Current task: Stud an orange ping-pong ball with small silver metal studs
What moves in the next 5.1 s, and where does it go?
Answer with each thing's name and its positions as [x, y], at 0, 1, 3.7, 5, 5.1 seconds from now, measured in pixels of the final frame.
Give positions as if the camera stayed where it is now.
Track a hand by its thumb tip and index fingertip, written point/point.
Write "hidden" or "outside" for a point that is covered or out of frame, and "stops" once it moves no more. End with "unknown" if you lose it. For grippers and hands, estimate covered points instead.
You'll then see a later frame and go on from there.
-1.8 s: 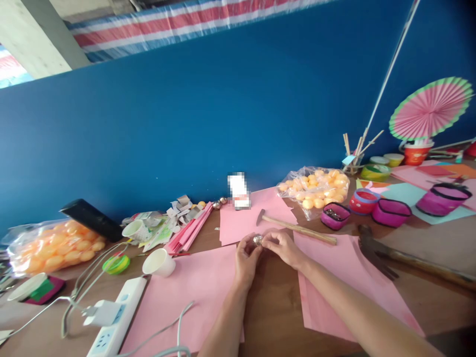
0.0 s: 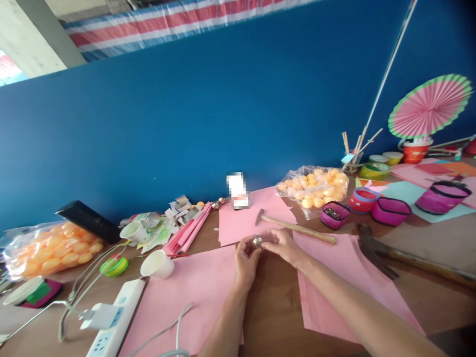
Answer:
left hand: [261, 249]/[255, 237] [253, 242]/[252, 238] [246, 241]/[248, 233] [253, 243]/[250, 234] [253, 243]/[250, 234]
right hand: [263, 245]/[261, 236] [262, 243]/[258, 239] [271, 246]/[262, 246] [270, 237]/[267, 238] [269, 237]/[266, 237]

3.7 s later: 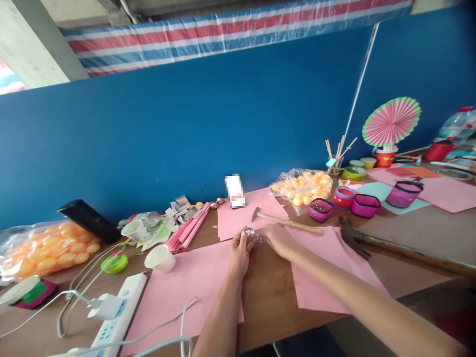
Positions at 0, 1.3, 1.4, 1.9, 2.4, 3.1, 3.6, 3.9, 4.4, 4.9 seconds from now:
left hand: [244, 233]/[245, 227] [250, 234]/[247, 227] [250, 235]/[248, 227] [250, 234]/[247, 226] [250, 234]/[245, 225] [255, 237]/[248, 227] [255, 238]/[248, 226] [256, 238]/[249, 227] [250, 234]/[247, 227] [251, 234]/[249, 228]

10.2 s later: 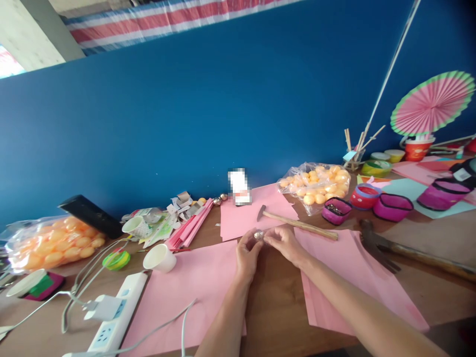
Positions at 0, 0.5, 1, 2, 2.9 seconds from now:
right hand: [266, 237]/[266, 239] [266, 238]/[267, 239] [265, 237]/[269, 234] [271, 228]/[267, 227] [292, 228]/[290, 224]

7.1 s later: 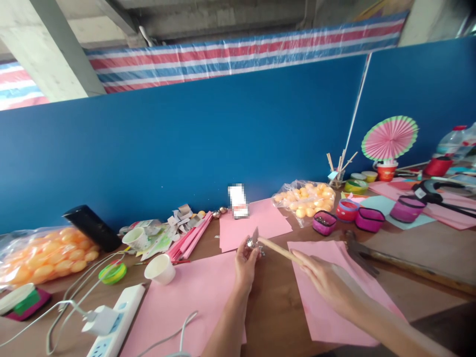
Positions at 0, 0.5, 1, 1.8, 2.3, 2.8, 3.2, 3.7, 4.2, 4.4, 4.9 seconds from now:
silver studded ball: [251, 243] [251, 244] [252, 246] [253, 246] [249, 243] [250, 242] [242, 241] [240, 237] [254, 239] [254, 242] [266, 241]
small hammer with light wooden handle: [293, 257] [293, 255] [292, 257] [294, 255] [293, 259] [291, 257] [295, 235] [295, 239] [302, 242] stops
left hand: [257, 248]/[248, 236] [257, 248]/[248, 236] [259, 251]/[250, 239] [260, 248]/[256, 246] [253, 246]/[250, 240] [249, 244]/[253, 241] [240, 242]/[245, 240] [236, 240]/[243, 230] [254, 244]/[252, 227] [257, 249]/[251, 231] [274, 251]/[266, 234]
right hand: [309, 270]/[293, 255] [305, 269]/[293, 251] [305, 268]/[292, 252] [309, 268]/[295, 251] [308, 270]/[296, 253] [304, 264]/[293, 251] [308, 243]/[295, 231] [307, 243]/[297, 234] [253, 317]/[242, 297] [255, 302]/[247, 294] [287, 245]/[278, 234]

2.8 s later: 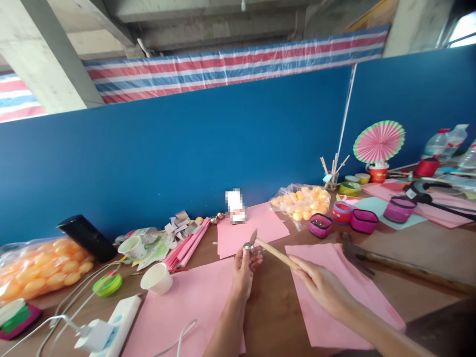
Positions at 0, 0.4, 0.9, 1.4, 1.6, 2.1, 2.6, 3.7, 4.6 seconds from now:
silver studded ball: [248, 248] [240, 247] [238, 242] [251, 244] [250, 247] [263, 246] [263, 241] [250, 230] [243, 232]
small hammer with light wooden handle: [289, 262] [293, 239] [293, 242] [299, 246] stops
left hand: [247, 250]/[251, 246] [238, 248]/[243, 245] [233, 245]/[241, 236] [251, 249]/[248, 232] [254, 254]/[247, 236] [271, 256]/[263, 239] [264, 249]/[262, 233] [248, 229]/[249, 222] [237, 230]/[246, 227]
right hand: [301, 269]/[290, 255] [305, 246]/[292, 235] [304, 247]/[295, 237] [252, 325]/[240, 305] [253, 309]/[246, 301] [284, 250]/[275, 239] [262, 245]/[259, 238] [253, 235]/[249, 220] [248, 225]/[241, 213]

